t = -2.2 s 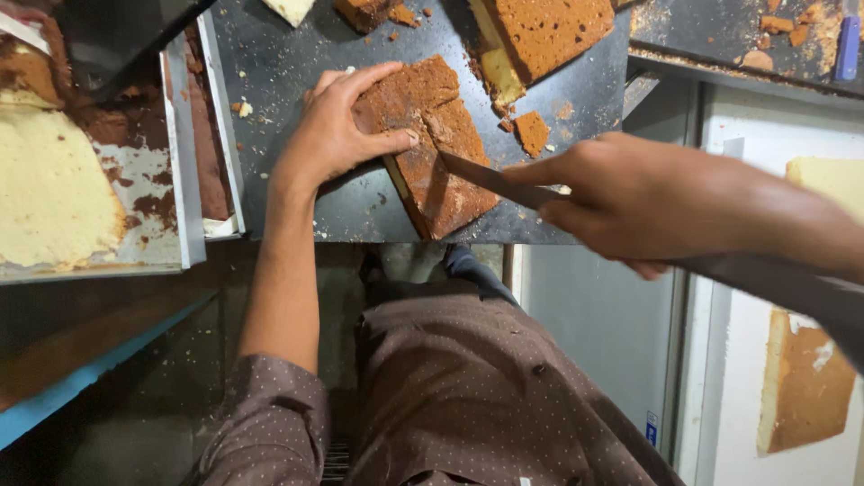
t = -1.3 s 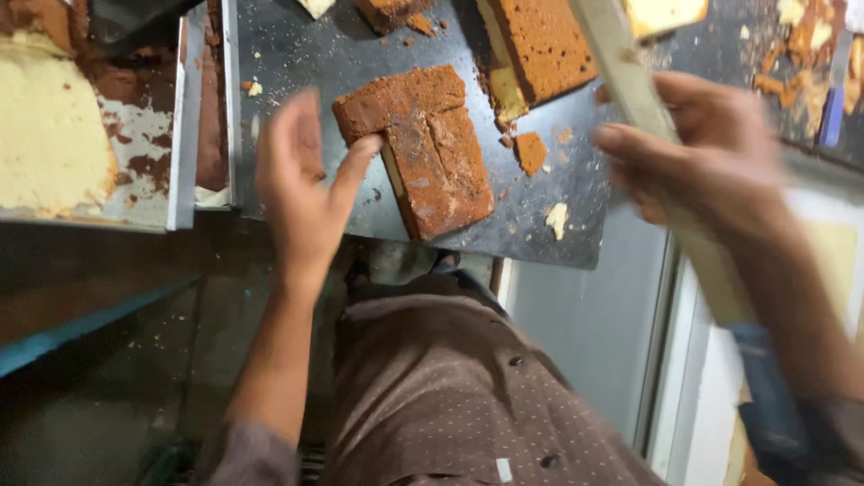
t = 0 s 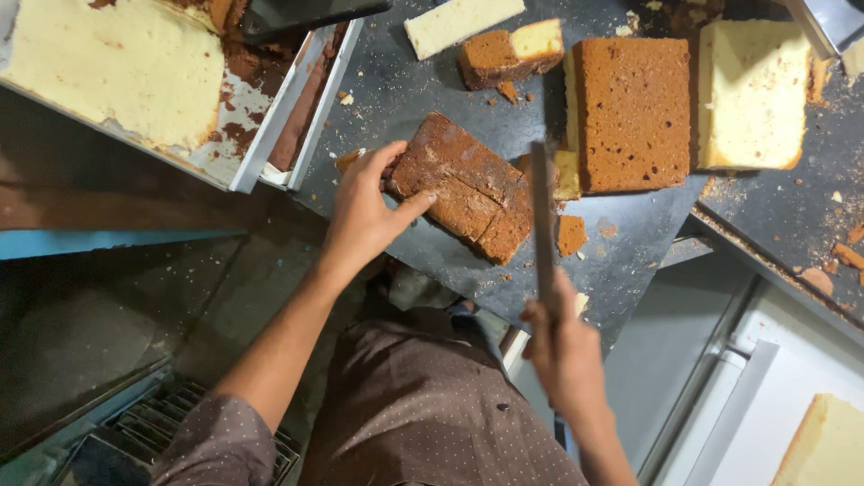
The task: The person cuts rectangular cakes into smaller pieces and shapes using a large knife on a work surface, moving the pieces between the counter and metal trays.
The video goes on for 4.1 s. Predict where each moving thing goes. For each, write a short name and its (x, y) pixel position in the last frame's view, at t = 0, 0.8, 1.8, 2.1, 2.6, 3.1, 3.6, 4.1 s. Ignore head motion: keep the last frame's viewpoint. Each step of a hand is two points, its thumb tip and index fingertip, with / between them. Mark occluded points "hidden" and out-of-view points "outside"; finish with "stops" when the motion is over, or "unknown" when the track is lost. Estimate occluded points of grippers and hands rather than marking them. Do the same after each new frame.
long serrated knife with blue handle: (548, 290) (483, 313) (473, 305) stops
brown layered cake carved into a letter shape: (462, 186) (475, 190) (476, 187) stops
right hand: (527, 311)/(553, 267) (467, 337)/(484, 288) (463, 337)/(478, 288) stops

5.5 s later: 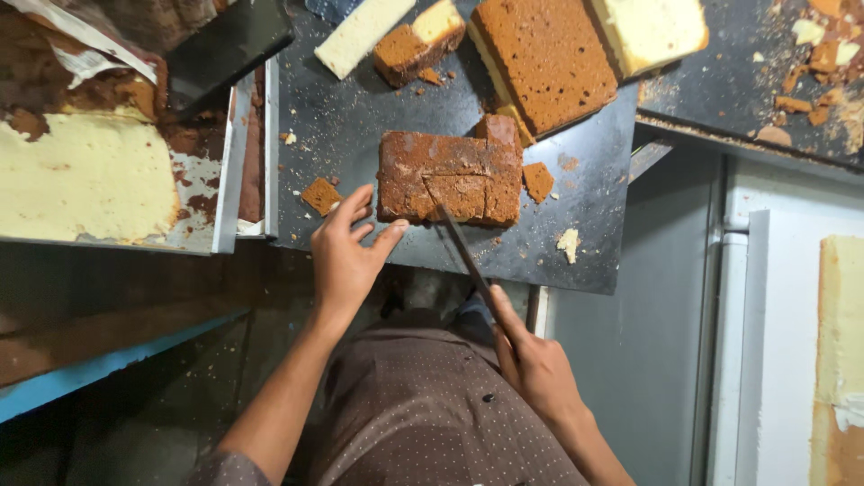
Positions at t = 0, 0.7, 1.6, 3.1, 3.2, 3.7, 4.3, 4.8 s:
long serrated knife with blue handle: (491, 300) (570, 240) (563, 232) (614, 119) (597, 107) (530, 82) (587, 111) (643, 137)
squarish brown and yellow cake chunk: hidden (451, 190) (433, 199) (475, 190) (474, 187) (475, 182) (455, 186) (439, 198)
left hand: (401, 225)/(369, 188) (476, 195)/(461, 201) (440, 203)/(430, 211) (484, 206)/(481, 213) (486, 206)/(483, 213) (485, 201)/(483, 207) (481, 206)/(462, 208) (459, 202)/(448, 205)
right hand: (497, 330)/(503, 282) (547, 246)/(550, 227) (554, 248)/(545, 230) (590, 148)/(621, 119) (571, 127)/(612, 109) (532, 96)/(545, 100) (581, 139)/(592, 139) (600, 160)/(627, 152)

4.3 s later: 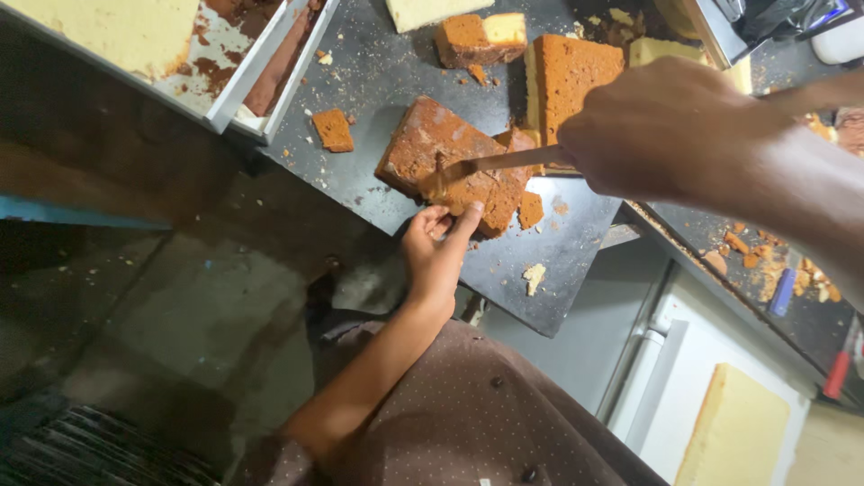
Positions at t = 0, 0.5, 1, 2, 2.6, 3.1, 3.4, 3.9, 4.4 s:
long serrated knife with blue handle: (621, 142) (656, 189) (630, 229) (607, 265) (518, 279) (424, 316) (428, 304) (394, 312) (382, 273)
brown layered cake carved into a letter shape: (456, 153) (456, 153) (456, 153) (456, 153) (456, 153) (433, 163) (446, 160) (415, 149) (415, 149)
squarish brown and yellow cake chunk: (452, 190) (435, 199) (423, 201) (401, 232) (318, 104) (324, 111) stops
left hand: (475, 211)/(453, 210) (453, 202)/(439, 203) (450, 200)/(420, 205) (401, 249)/(401, 224) (341, 118)/(310, 58) (393, 174)/(385, 107) (392, 171)/(393, 114) (354, 181)/(356, 135) (336, 189)/(334, 159)
right hand: (607, 164)/(613, 172) (614, 193)/(635, 200) (629, 235)/(636, 250) (609, 263)/(598, 292) (507, 291)/(520, 264) (412, 345)/(440, 303) (410, 331)/(442, 292) (380, 327)/(411, 290) (376, 292)/(384, 245)

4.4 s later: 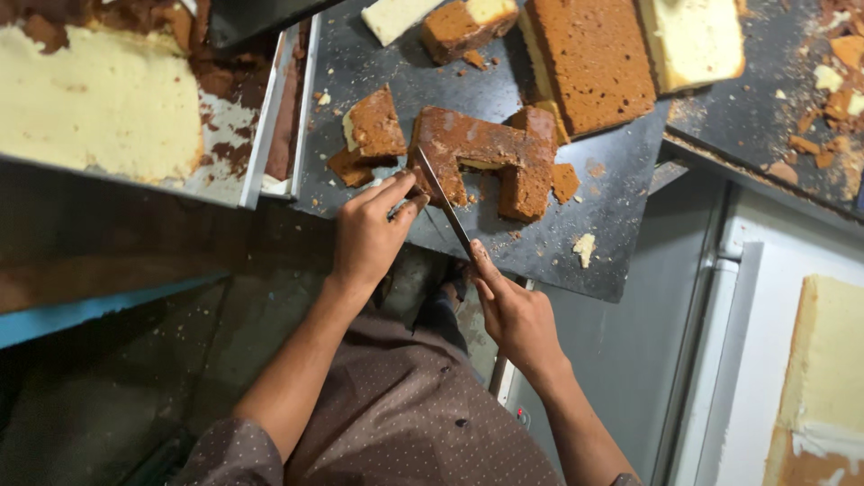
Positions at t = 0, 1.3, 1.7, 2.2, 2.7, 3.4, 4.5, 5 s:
long serrated knife with blue handle: (479, 267) (470, 268) (472, 273) (469, 260) (482, 276) (579, 195) (595, 278) (536, 304)
brown layered cake carved into a letter shape: (483, 143) (483, 143) (483, 143) (483, 143) (483, 143) (508, 147) (507, 165) (505, 171)
small brown cake corner offcut: hidden hidden hidden (410, 190) (393, 168) hidden (349, 211) (349, 211)
left hand: (415, 200)/(408, 172) (416, 202)/(414, 171) (414, 203)/(411, 175) (414, 201)/(409, 173) (388, 187)/(383, 154) (458, 228)/(495, 157) (519, 240)/(512, 196) (502, 248)/(498, 213)
right hand: (475, 285)/(476, 242) (470, 292)/(470, 246) (470, 293)/(469, 249) (471, 287)/(466, 245) (486, 306)/(489, 265) (528, 197)/(549, 162) (551, 299)/(574, 261) (507, 326)/(525, 283)

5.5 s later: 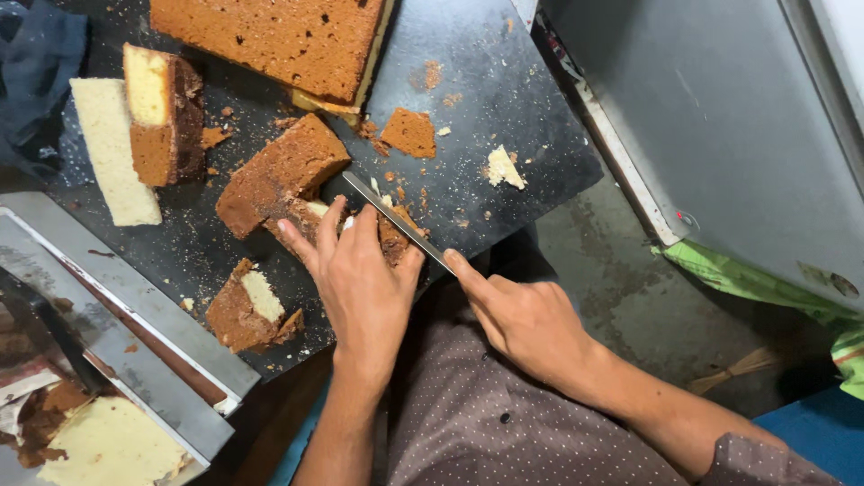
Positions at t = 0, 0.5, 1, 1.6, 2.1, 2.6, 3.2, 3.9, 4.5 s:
long serrated knife with blue handle: (466, 277) (492, 288) (469, 306) (481, 296) (435, 100) (253, 11) (253, 11) (290, 26) (426, 296)
brown layered cake carved into a letter shape: (313, 223) (301, 235) (287, 254) (191, 308) (191, 308) (209, 264) (247, 236) (267, 216) (259, 225)
left hand: (420, 248)/(375, 206) (431, 252)/(349, 186) (383, 251)/(375, 227) (382, 275)/(273, 258) (328, 277)/(221, 285) (332, 254)/(302, 255) (265, 218)/(241, 209) (266, 193)/(236, 170) (254, 173)/(226, 156)
right hand: (475, 307)/(458, 254) (501, 312)/(484, 264) (488, 318)/(457, 275) (506, 293)/(490, 245) (439, 54)/outside (221, 86)/(199, 52) (361, 159)/(353, 112) outside (589, 175)/(512, 134)

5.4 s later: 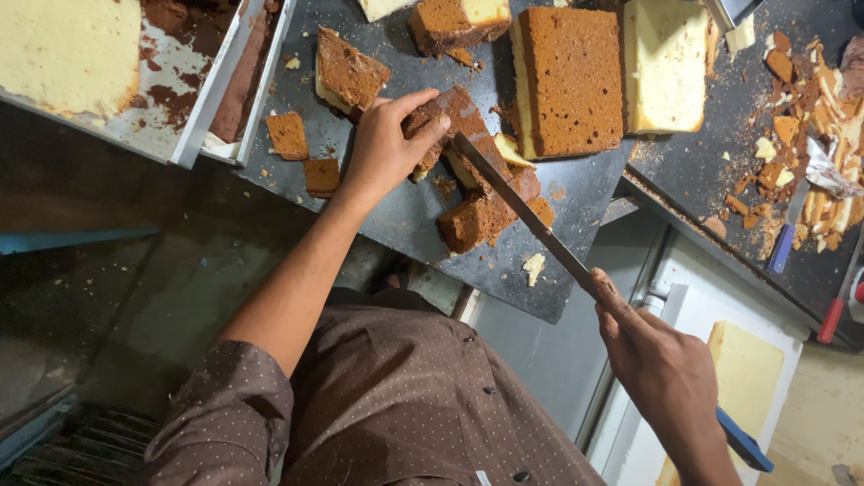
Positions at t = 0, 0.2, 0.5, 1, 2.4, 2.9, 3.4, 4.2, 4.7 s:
long serrated knife with blue handle: (594, 288) (595, 282) (608, 281) (638, 216) (631, 94) (660, 124) (775, 213) (524, 187) (487, 173)
brown layered cake carved into a letter shape: (475, 155) (475, 156) (476, 158) (475, 156) (475, 144) (483, 146) (478, 161) (462, 158) (422, 157)
left hand: (446, 126)/(433, 94) (447, 127)/(435, 95) (450, 129)/(438, 99) (454, 125)/(439, 96) (448, 119)/(433, 91) (445, 118)/(431, 92) (446, 135)/(425, 99) (414, 156)/(386, 90) (372, 183)/(344, 119)
right hand: (601, 319)/(597, 271) (600, 315)/(594, 268) (612, 314)/(599, 266) (671, 256)/(637, 214) (617, 123)/(614, 122) (647, 134)/(655, 143) (733, 243)/(741, 186) (483, 232)/(503, 186) (453, 247)/(480, 224)

